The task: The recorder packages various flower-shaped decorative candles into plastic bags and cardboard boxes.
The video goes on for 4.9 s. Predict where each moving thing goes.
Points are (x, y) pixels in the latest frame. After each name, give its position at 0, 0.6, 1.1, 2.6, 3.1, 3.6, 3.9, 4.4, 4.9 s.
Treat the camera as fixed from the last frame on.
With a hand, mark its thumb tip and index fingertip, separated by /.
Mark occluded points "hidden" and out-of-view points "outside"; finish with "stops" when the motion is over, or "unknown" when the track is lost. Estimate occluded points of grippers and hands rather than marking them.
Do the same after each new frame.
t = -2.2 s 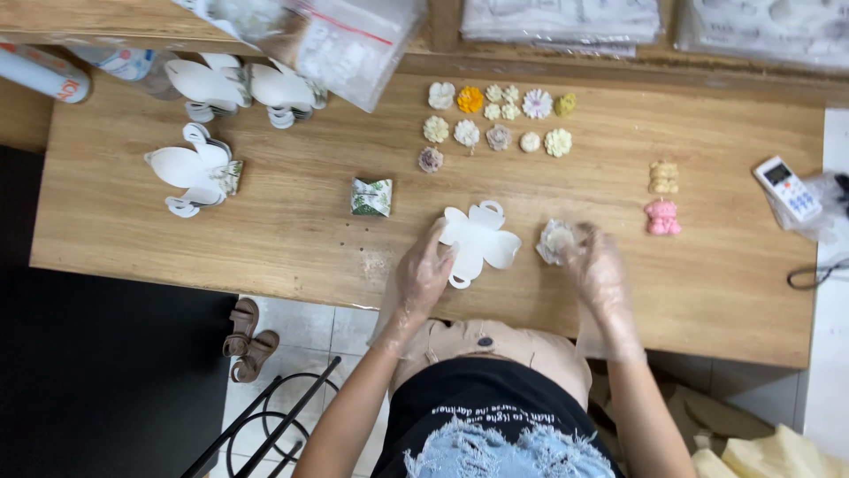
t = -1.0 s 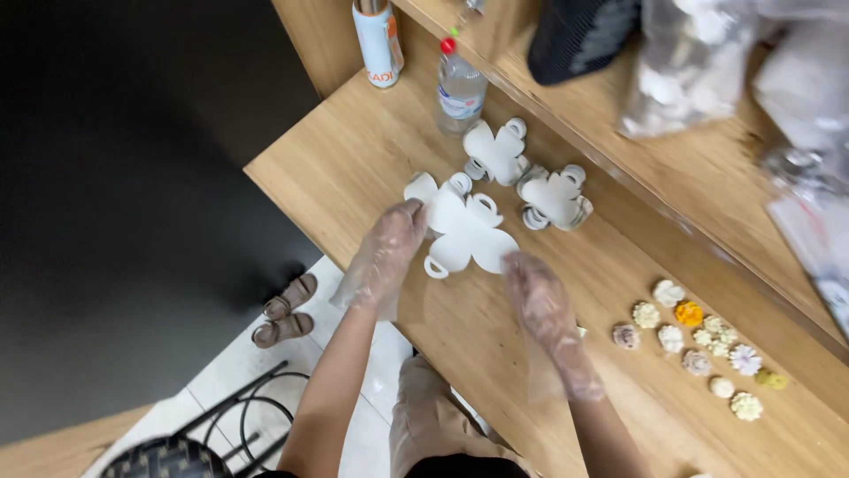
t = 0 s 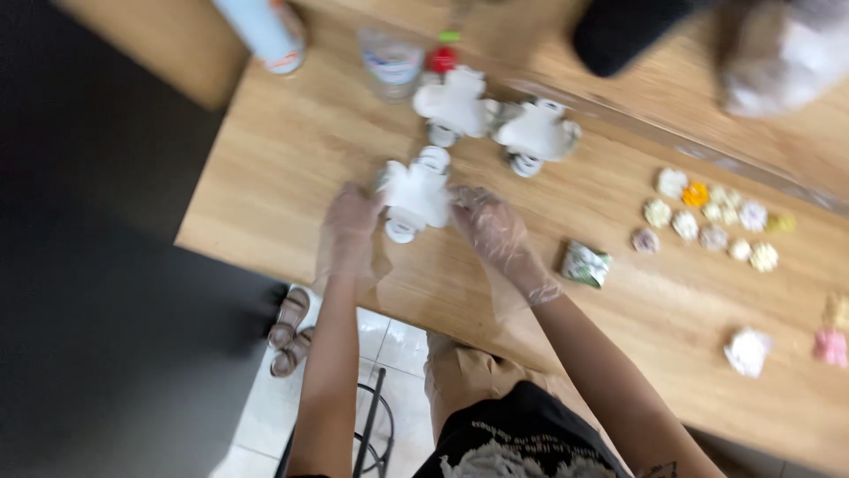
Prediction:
green leaf-print folding box with white inside: (585, 264) (585, 264) (613, 293) (622, 319) (640, 331) (615, 324) (662, 345) (691, 353) (698, 339)
left hand: (385, 193)/(359, 194) (589, 288)/(585, 222) (613, 284)/(658, 280) (634, 320)/(631, 309) (623, 316)/(629, 305) (619, 308)/(622, 298) (621, 316)/(626, 306) (659, 334)/(652, 330) (708, 387)/(720, 372)
right hand: (458, 211)/(454, 198) (641, 346)/(647, 335) (676, 372)/(673, 357) unknown

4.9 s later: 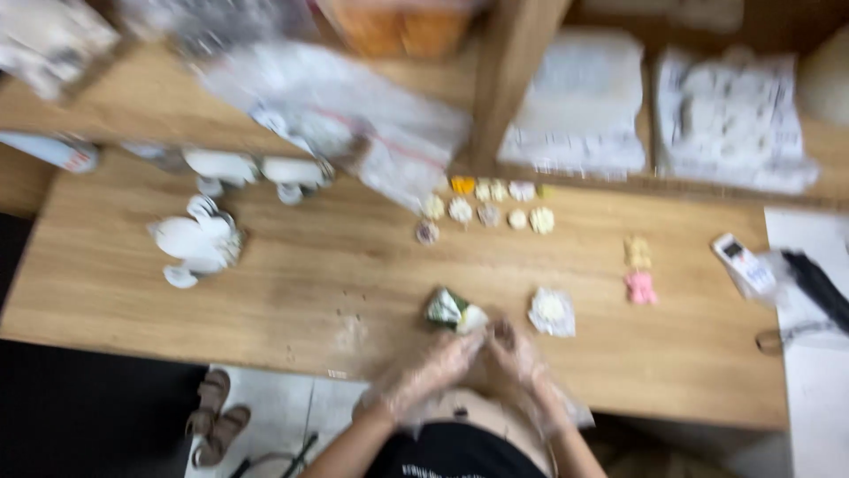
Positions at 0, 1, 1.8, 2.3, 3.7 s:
green leaf-print folding box with white inside: (451, 311) (453, 312) (465, 312) (472, 318) (470, 328)
left hand: (467, 354)/(479, 337) (446, 350)/(446, 347) (457, 315)/(458, 305) (471, 309)/(466, 311) (452, 341)/(477, 294)
right hand: (487, 339)/(488, 327) (466, 314)/(470, 309) (472, 321)/(474, 315) (487, 327)/(488, 322) (494, 349)/(508, 340)

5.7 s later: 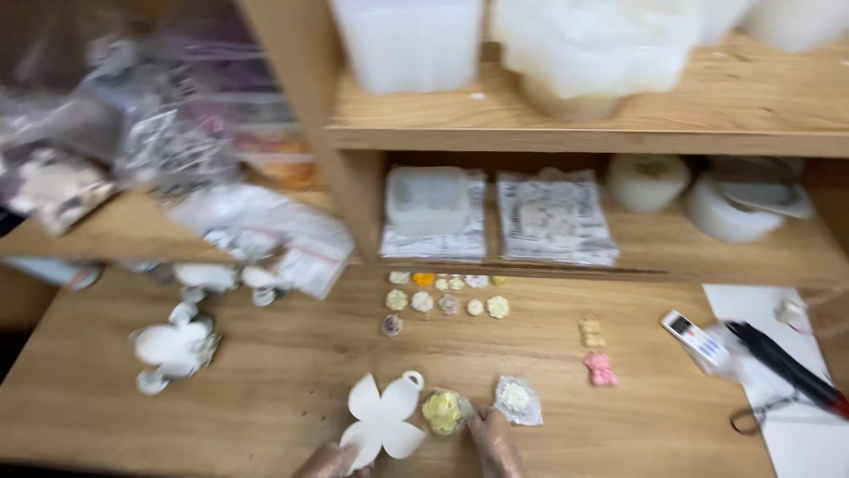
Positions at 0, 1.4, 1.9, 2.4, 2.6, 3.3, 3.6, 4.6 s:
green leaf-print folding box with white inside: (382, 418) (115, 346) (97, 341) (116, 343) (124, 343) (144, 347) (144, 347) (170, 348)
left hand: (355, 452)/(365, 452) (94, 370)/(102, 393) (96, 355)/(67, 322) (116, 336)/(108, 311) (116, 329)/(116, 308) (125, 341)/(131, 323) (109, 327)/(127, 316) (69, 322)/(84, 333)

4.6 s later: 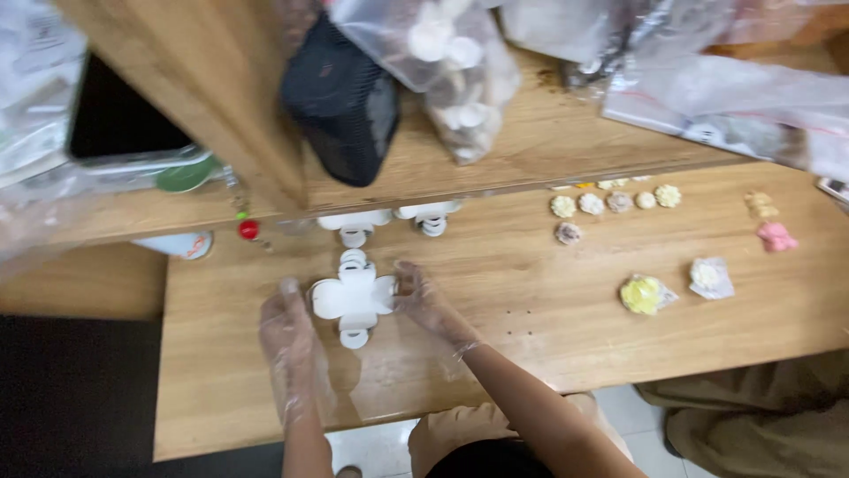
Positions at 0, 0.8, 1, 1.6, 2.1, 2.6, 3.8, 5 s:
printed white paper wrapper: (711, 279) (711, 279) (711, 279) (731, 273) (726, 283) (743, 287) (762, 285) (742, 258)
left hand: (291, 287)/(293, 297) (570, 308)/(563, 299) (694, 313)/(681, 302) (759, 273)/(772, 285) (783, 297)/(733, 264) (814, 309)/(787, 266) (836, 300)/(813, 269) (799, 274)/(781, 247)
right hand: (395, 303)/(399, 263) (754, 313)/(771, 318) (762, 270)/(787, 259) (794, 276)/(795, 265) (810, 306)/(825, 292) (839, 285)/outside outside outside

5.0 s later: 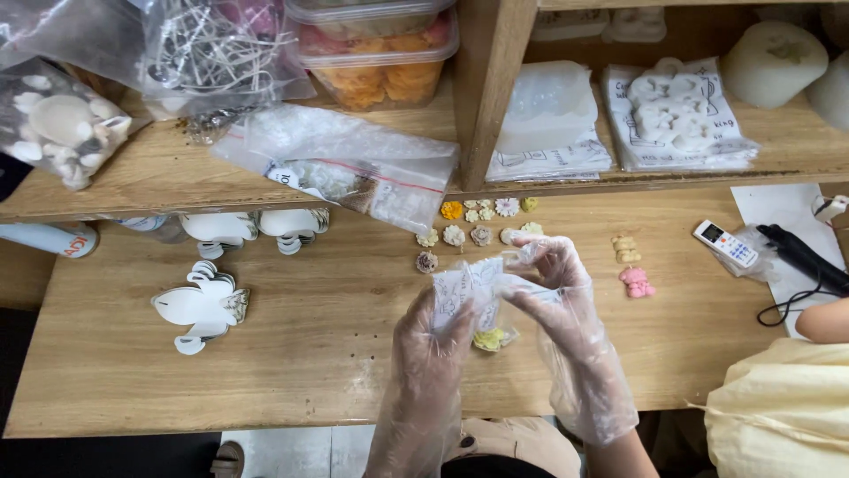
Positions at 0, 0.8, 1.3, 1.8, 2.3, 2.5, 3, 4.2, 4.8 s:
white flower candle: hidden hidden (554, 305) (548, 295) (509, 344) (509, 344) (523, 351) (460, 266) (456, 260)
printed white paper wrapper: (470, 292) (492, 306) (582, 319) (572, 308) (527, 351) (527, 352) (536, 359) (365, 395) (381, 347)
left hand: (471, 310)/(465, 283) (490, 325)/(486, 286) (549, 283)/(587, 267) (550, 289)/(552, 255) (502, 339)/(506, 327) (497, 336)/(493, 330) (522, 337)/(515, 333) (338, 401)/(349, 401) (353, 344)/(363, 349)
right hand: (515, 284)/(528, 259) (539, 333)/(532, 323) (615, 352)/(607, 342) (588, 338)/(582, 300) (552, 373)/(537, 334) (547, 374)/(544, 340) (542, 380)/(535, 335) (454, 280)/(468, 254) (453, 272)/(473, 256)

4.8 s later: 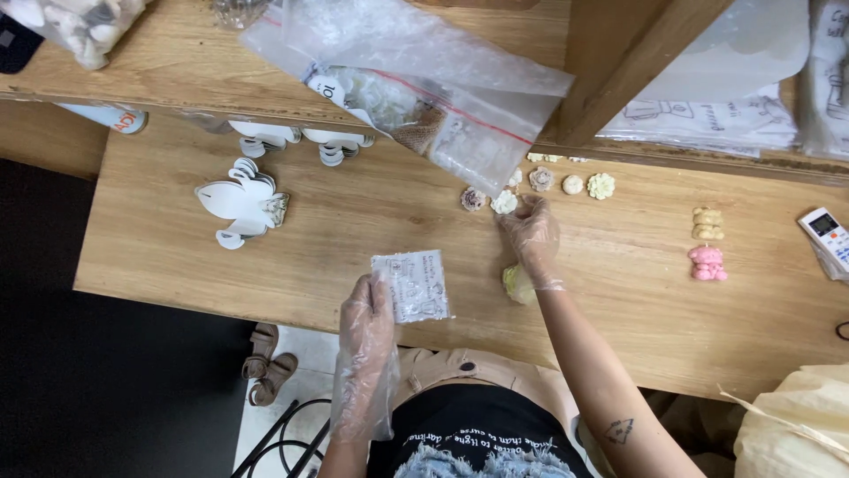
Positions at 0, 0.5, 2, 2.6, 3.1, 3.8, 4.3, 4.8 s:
printed white paper wrapper: (410, 285) (423, 240) (472, 292) (557, 313) outside outside outside outside
left hand: (382, 279)/(391, 284) (393, 245)/(404, 251) (445, 291)/(452, 272) (519, 281)/(527, 264) outside/(819, 270) outside outside (812, 117)/outside
right hand: (499, 217)/(525, 202) (459, 277)/(451, 270) (502, 294)/(506, 282) (584, 292)/(585, 315) outside outside outside outside

